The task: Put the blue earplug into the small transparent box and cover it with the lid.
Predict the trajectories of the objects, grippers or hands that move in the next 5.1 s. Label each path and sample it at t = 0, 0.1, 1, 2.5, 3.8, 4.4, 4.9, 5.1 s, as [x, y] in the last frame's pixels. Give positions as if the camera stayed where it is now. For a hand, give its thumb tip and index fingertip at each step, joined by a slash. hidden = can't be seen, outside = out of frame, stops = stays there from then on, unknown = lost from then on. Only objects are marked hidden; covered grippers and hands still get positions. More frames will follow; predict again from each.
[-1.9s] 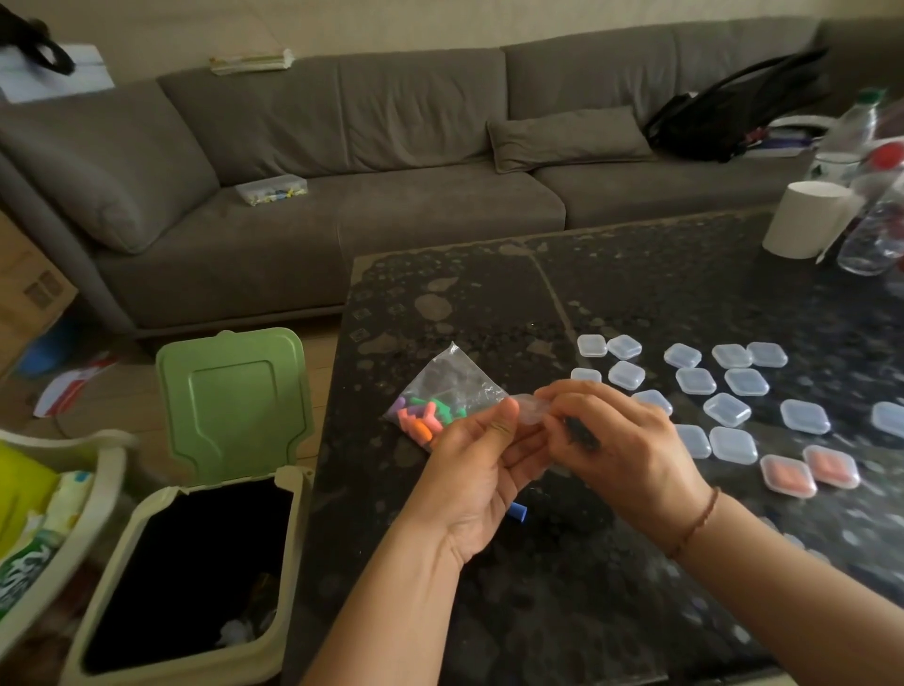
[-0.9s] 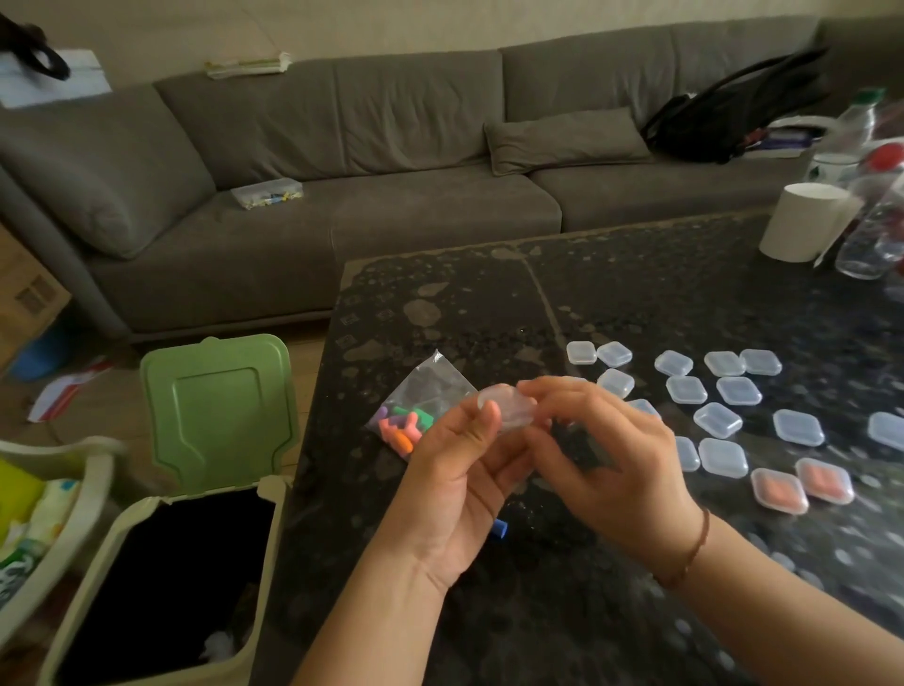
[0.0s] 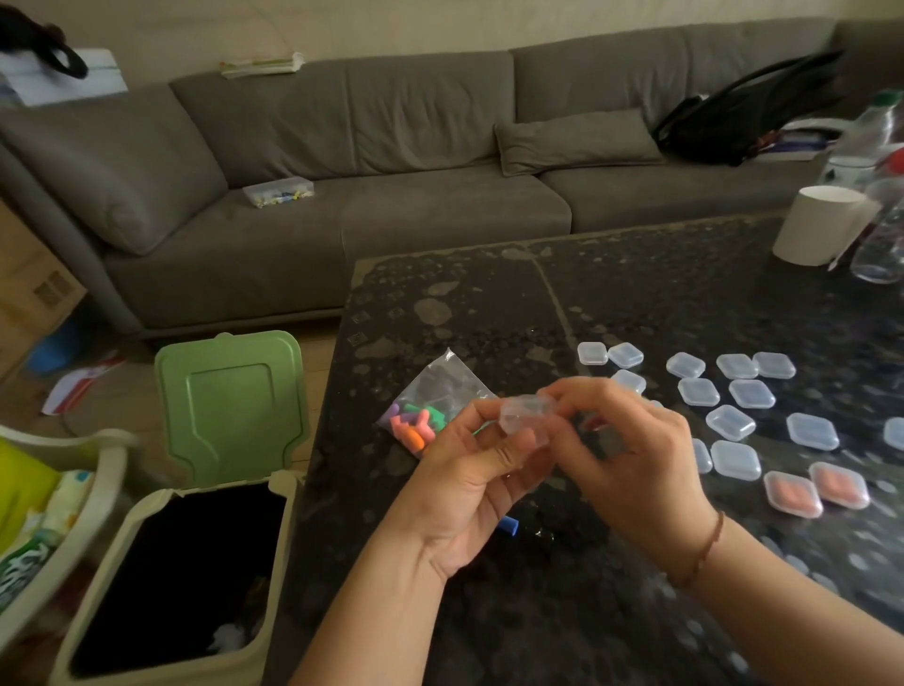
small transparent box: [525, 414] [542, 430] [372, 422] [361, 414] [387, 417] [346, 399] [476, 418] [477, 419]
clear bag of colorful earplugs: [431, 405] [431, 405] [448, 426] [443, 414] [430, 410] [446, 416] [416, 397] [416, 397]
left hand: [542, 432]/[541, 406] [556, 465]/[563, 424] [363, 383]/[391, 404] [399, 407]/[388, 406] [420, 416]/[407, 413] [379, 390]/[375, 388] [426, 363]/[515, 393] [432, 364]/[517, 396]
right hand: [546, 412]/[552, 406] [553, 404]/[550, 390] [482, 468]/[469, 455] [453, 467]/[451, 462] [414, 433]/[453, 446] [489, 443]/[486, 436] [481, 442]/[477, 428] [482, 457]/[475, 443]

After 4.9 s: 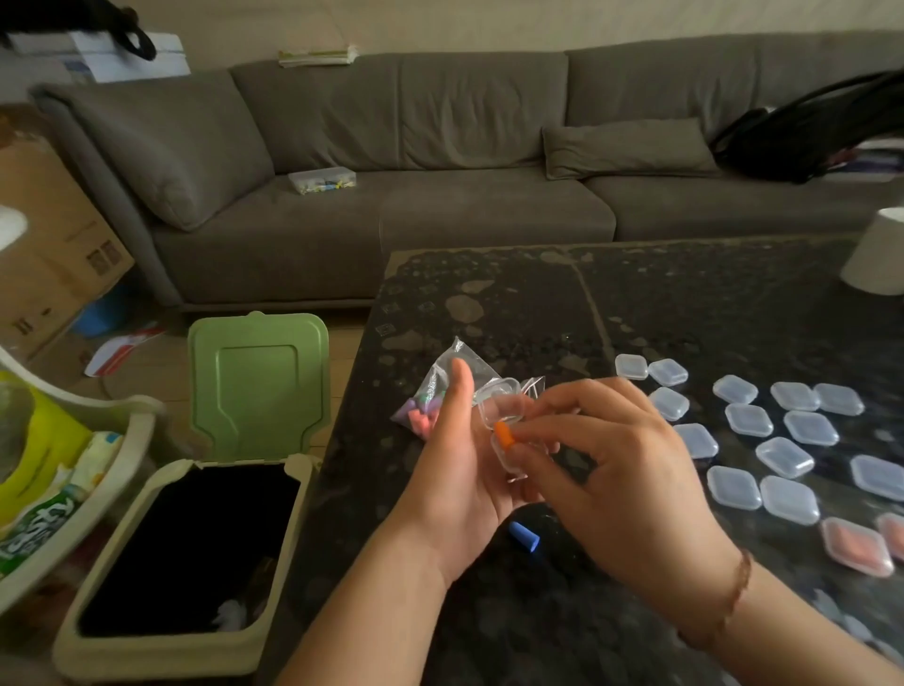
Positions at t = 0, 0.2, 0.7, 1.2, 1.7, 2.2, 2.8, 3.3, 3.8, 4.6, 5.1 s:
small transparent box: [506, 421] [506, 423] [509, 420] [445, 394] [378, 389] [383, 391] [389, 393] [380, 389] [385, 387] [530, 439] [526, 437]
orange earplug: [504, 433] [504, 445] [502, 443] [442, 415] [381, 408] [383, 409] [390, 410] [381, 408] [386, 406] [529, 463] [525, 458]
clear bag of colorful earplugs: [446, 393] [446, 393] [446, 393] [446, 393] [476, 418] [457, 403] [459, 404] [465, 405] [478, 418] [474, 426] [474, 426]
left hand: [458, 358]/[549, 400] [464, 359]/[551, 404] [474, 366]/[551, 407] [399, 336]/[473, 375] [342, 337]/[404, 365] [353, 340]/[408, 373] [356, 340]/[415, 374] [348, 338]/[408, 373] [355, 334]/[414, 367] [505, 379]/[566, 411] [502, 380]/[562, 411]
right hand: [510, 448]/[506, 432] [509, 464]/[502, 448] [499, 453]/[505, 451] [542, 407]/[546, 403] [503, 446]/[503, 435] [462, 430]/[459, 450] [432, 428]/[449, 427] [442, 433]/[462, 437] [504, 428]/[503, 423] [525, 455]/[548, 442] [535, 457]/[536, 447]

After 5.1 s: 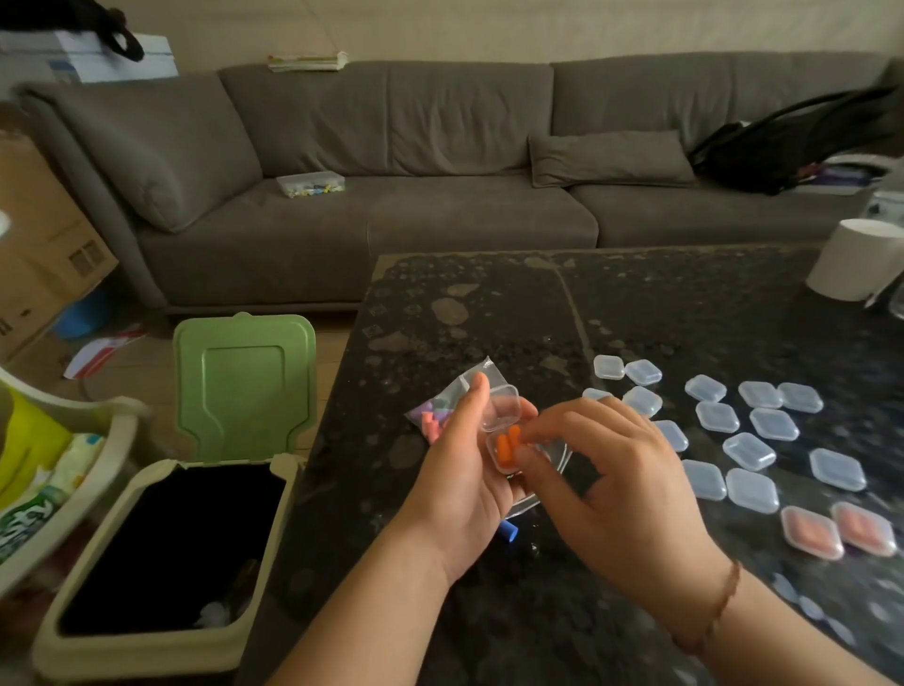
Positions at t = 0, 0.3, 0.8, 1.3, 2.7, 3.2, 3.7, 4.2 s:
small transparent box: [504, 430] [463, 410] [462, 419] [541, 444] [865, 531] [887, 530] stops
small transparent box: hidden hidden hidden outside outside outside [650, 419] [525, 445]
orange earplug: [503, 450] [462, 426] [456, 428] hidden hidden outside outside hidden
orange earplug: [514, 438] [476, 416] [471, 418] hidden hidden outside outside hidden
blue earplug: [507, 530] [507, 530] [537, 488] hidden [540, 480] stops
left hand: [482, 376]/[538, 406] [449, 372]/[495, 392] [469, 402]/[490, 377] [554, 471]/[557, 374] outside outside [631, 394]/[678, 406] [508, 412]/[557, 417]
right hand: [511, 447]/[512, 438] [525, 520]/[524, 499] [534, 494]/[558, 499] [559, 432]/[548, 451] outside outside [679, 428]/[667, 404] [554, 448]/[541, 417]

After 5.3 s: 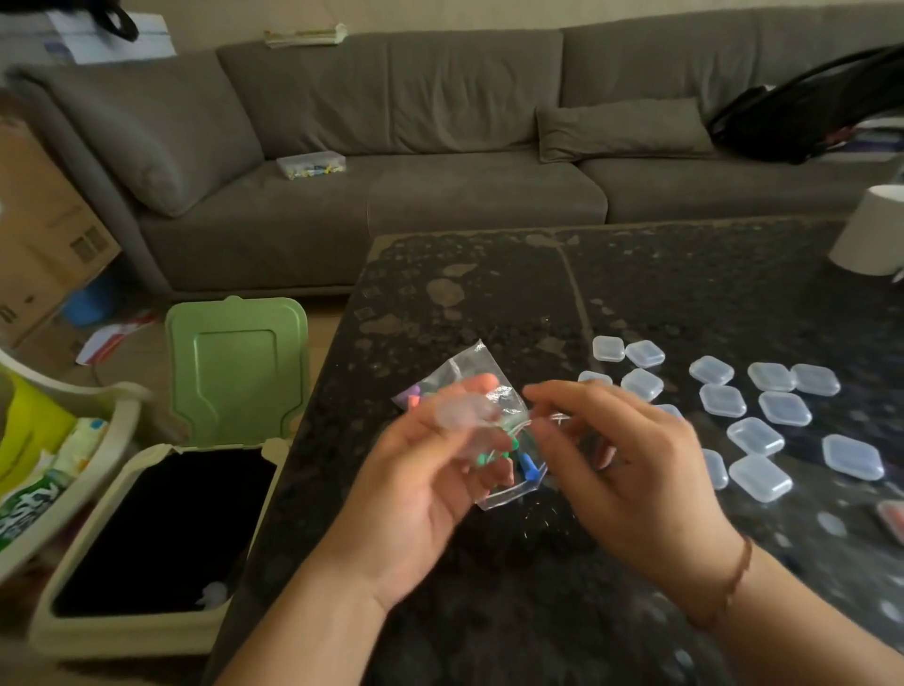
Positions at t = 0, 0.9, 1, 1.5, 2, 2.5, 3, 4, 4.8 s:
small transparent box: [466, 419] [418, 416] [445, 423] [466, 427] [391, 422] [382, 426] [393, 430] [483, 461] [484, 459]
blue earplug: [528, 465] [511, 451] [488, 444] [464, 458] [392, 446] [384, 449] [393, 455] [494, 480] [475, 478]
clear bag of colorful earplugs: [476, 413] [476, 413] [476, 413] [476, 413] [482, 419] [475, 418] [478, 418] [459, 404] [459, 404]
left hand: [479, 414]/[504, 387] [382, 379]/[454, 403] [406, 387]/[488, 413] [435, 401]/[511, 410] [357, 393]/[423, 406] [348, 401]/[413, 407] [358, 404]/[422, 404] [463, 402]/[531, 431] [465, 410]/[531, 425]
right hand: [540, 418]/[526, 392] [520, 466]/[520, 469] [504, 467]/[499, 475] [464, 476]/[473, 472] [509, 439]/[487, 436] [491, 441]/[490, 432] [485, 443]/[474, 427] [519, 454]/[496, 460] [544, 437]/[490, 431]

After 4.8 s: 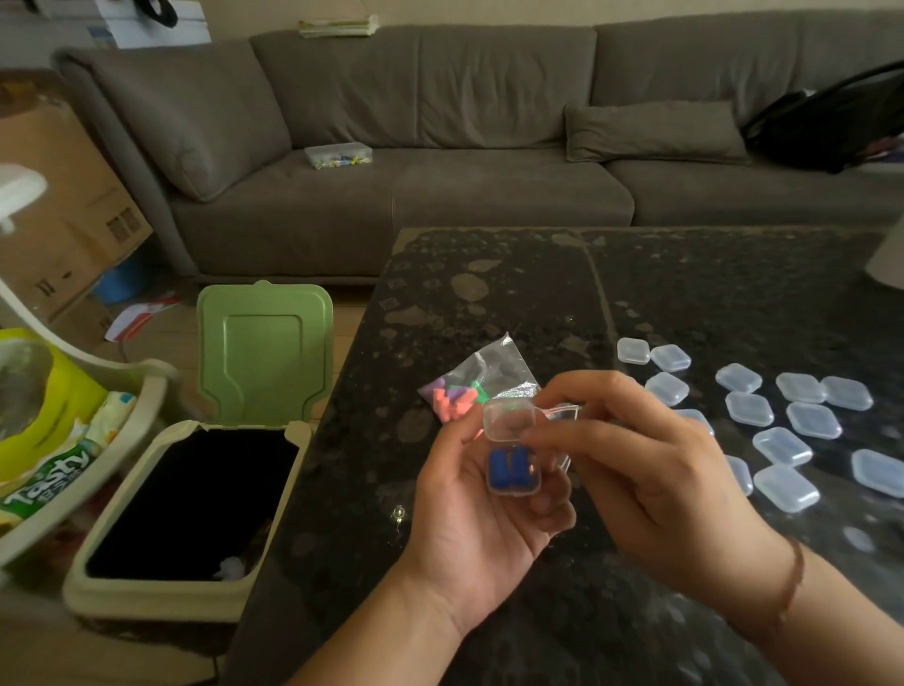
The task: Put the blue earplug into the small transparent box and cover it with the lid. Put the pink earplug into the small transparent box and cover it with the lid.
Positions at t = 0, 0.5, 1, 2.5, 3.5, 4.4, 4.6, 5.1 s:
small transparent box: [511, 450] [511, 455] [529, 485] [694, 526] [883, 528] stops
small transparent box: [785, 488] [785, 488] [785, 488] [785, 488] [785, 488] [603, 457] [580, 439] [550, 429]
blue earplug: [500, 468] [504, 461] hidden [681, 525] hidden [878, 529] stops
blue earplug: [521, 465] [518, 455] hidden [691, 524] hidden [895, 530] stops
left hand: [494, 401]/[559, 419] [512, 429]/[541, 387] [541, 442]/[562, 402] [743, 563]/[742, 514] [730, 578]/[752, 564] [674, 464]/[674, 448] [623, 445]/[632, 433] [541, 427]/[572, 409]
right hand: [574, 430]/[521, 422] [521, 491]/[522, 465] [530, 504]/[531, 488] [735, 540]/[740, 508] [817, 505]/[845, 497] [637, 468]/[644, 459] [618, 440]/[626, 447] [569, 434]/[577, 441]

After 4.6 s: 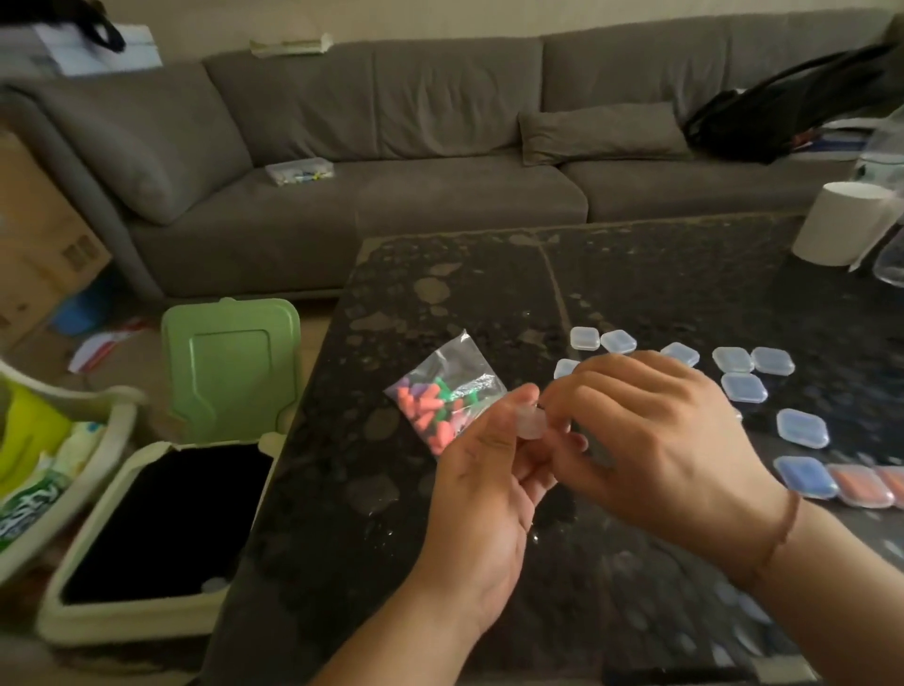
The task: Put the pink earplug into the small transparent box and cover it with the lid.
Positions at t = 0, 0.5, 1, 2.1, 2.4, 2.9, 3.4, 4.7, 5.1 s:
small transparent box: [530, 420] [506, 414] [361, 374] [470, 405] [440, 395] [372, 373] [386, 375] [423, 397] [383, 385]
pale pink earplug: [488, 452] [488, 452] [488, 452] [464, 431] [435, 417] [369, 393] [381, 392] [413, 416] [377, 407]
left hand: [549, 414]/[563, 406] [484, 408]/[516, 392] [371, 355]/[392, 356] [447, 381]/[512, 385] [424, 367]/[475, 374] [348, 341]/[389, 353] [358, 348]/[398, 357] [392, 365]/[448, 372] [360, 353]/[411, 366]
right hand: [549, 412]/[561, 419] [512, 413]/[521, 420] [497, 434]/[493, 406] [458, 428]/[472, 441] [505, 406]/[507, 417] [464, 424]/[452, 413] [462, 403]/[467, 419] [500, 434]/[510, 412] [493, 442]/[483, 418]

